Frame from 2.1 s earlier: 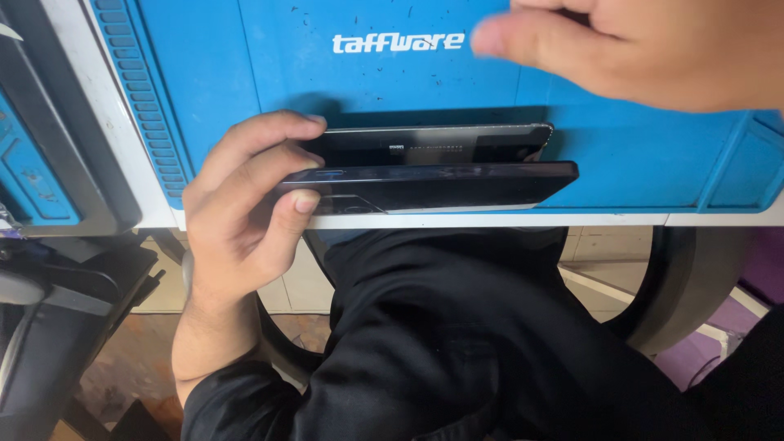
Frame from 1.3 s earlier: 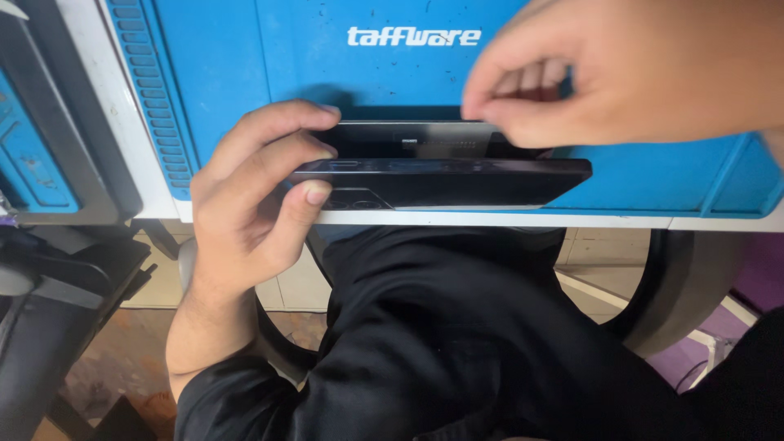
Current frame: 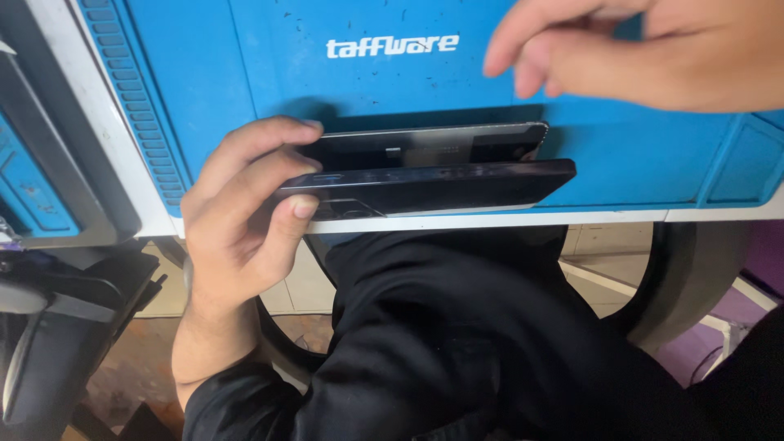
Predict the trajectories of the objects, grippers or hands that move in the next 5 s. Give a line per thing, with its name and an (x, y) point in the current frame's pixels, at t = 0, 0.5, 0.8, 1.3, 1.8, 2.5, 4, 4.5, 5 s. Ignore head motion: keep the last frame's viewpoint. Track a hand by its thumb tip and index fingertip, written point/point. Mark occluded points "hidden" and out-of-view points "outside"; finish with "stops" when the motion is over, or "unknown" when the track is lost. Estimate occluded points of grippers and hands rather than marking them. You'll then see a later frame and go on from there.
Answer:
right hand: (499, 62)/(473, 70) (484, 113)/(487, 104) (466, 69)/(456, 62) (484, 128)/(470, 113) (489, 133)/(491, 115) (472, 131)/(477, 118) (488, 133)/(494, 126) (484, 134)/(487, 126) (498, 133)/(501, 126)

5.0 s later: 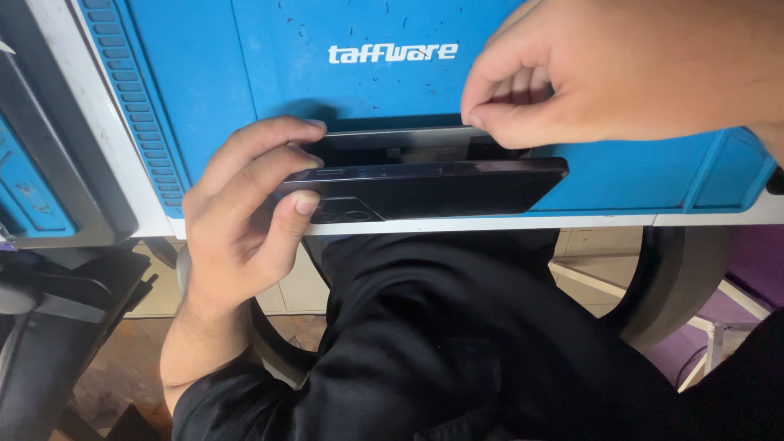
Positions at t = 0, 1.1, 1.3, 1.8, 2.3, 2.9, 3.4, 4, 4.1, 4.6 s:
right hand: (499, 132)/(501, 125) (515, 135)/(519, 124) (541, 129)/(543, 119) (479, 131)/(473, 123) (477, 138)/(471, 127) (501, 134)/(483, 124) (510, 135)/(483, 122) (502, 138)/(466, 124) (499, 135)/(477, 122) (487, 139)/(474, 130)

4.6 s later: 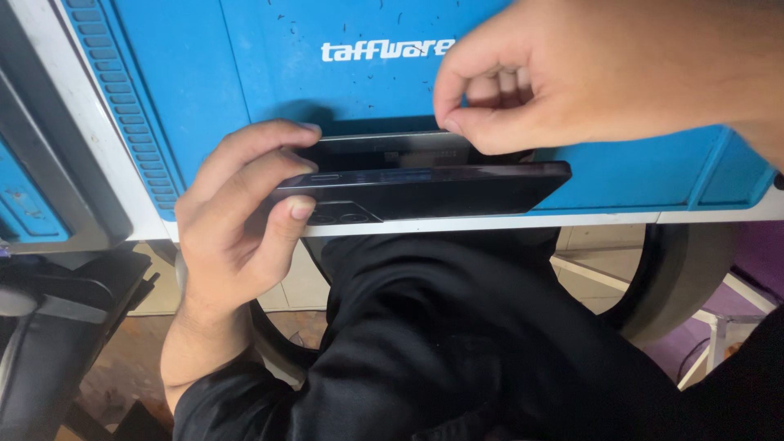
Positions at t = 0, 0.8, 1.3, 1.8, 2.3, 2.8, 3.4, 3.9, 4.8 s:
right hand: (483, 134)/(469, 125) (486, 125)/(465, 115) (486, 124)/(470, 117) (487, 129)/(459, 119) (517, 124)/(460, 115) (482, 128)/(462, 120) (502, 126)/(459, 108) (478, 128)/(455, 94) (496, 139)/(504, 127)

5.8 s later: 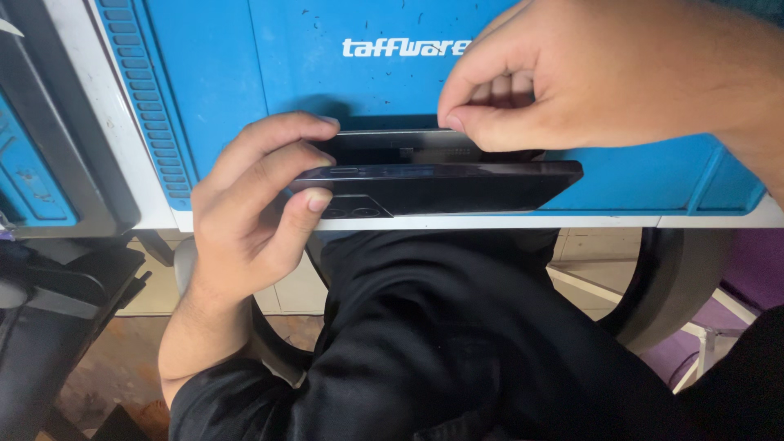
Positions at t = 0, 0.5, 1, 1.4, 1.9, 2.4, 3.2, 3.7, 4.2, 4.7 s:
right hand: (459, 131)/(457, 119) (503, 125)/(477, 97) (505, 123)/(485, 82) (499, 123)/(485, 86) (516, 124)/(494, 84) (512, 126)/(487, 83) (548, 117)/(514, 97) (513, 124)/(496, 108) (515, 126)/(487, 87) (510, 131)/(489, 91)

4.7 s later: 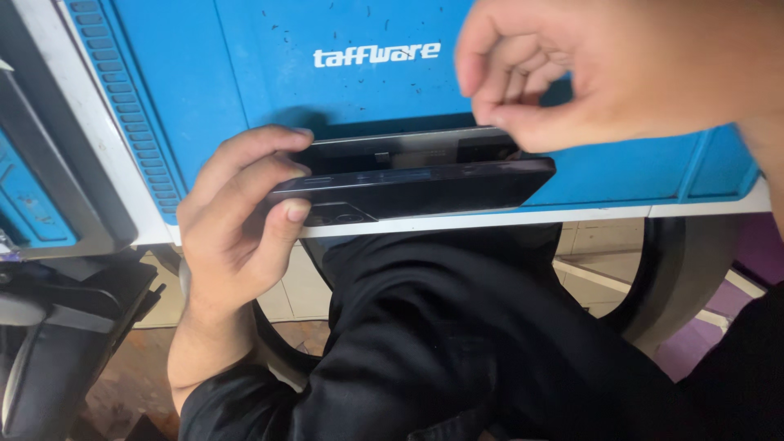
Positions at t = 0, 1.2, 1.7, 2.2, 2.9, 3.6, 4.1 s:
right hand: (489, 128)/(466, 89) (518, 118)/(498, 87) (500, 123)/(486, 90) (493, 124)/(479, 90) (481, 124)/(468, 87) (516, 81)/(497, 80) (508, 130)/(497, 121)

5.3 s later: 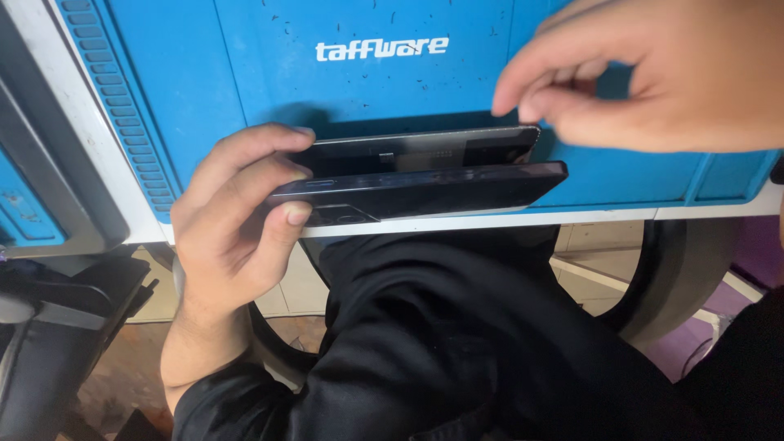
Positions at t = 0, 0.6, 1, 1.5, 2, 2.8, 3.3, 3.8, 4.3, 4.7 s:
black smartphone with separated screen panel: (413, 183) (413, 189) (416, 188) (412, 191) (413, 193) (410, 191) (411, 206) (404, 212) (400, 212) (407, 204)
left hand: (308, 190)/(297, 165) (309, 200)/(297, 173) (309, 196)/(299, 171) (306, 202)/(296, 178) (308, 205)/(295, 180) (307, 204)/(294, 178) (309, 219)/(303, 189) (306, 224)/(306, 194) (306, 227)/(305, 194) (310, 221)/(304, 188)
right hand: (535, 103)/(506, 97) (517, 145)/(514, 126) (503, 121)/(528, 118) (519, 123)/(561, 103) (524, 137)/(510, 129) (492, 132)/(486, 91) (477, 148)/(478, 101) (446, 155)/(428, 120) (420, 144)/(392, 101) (533, 82)/(513, 69)

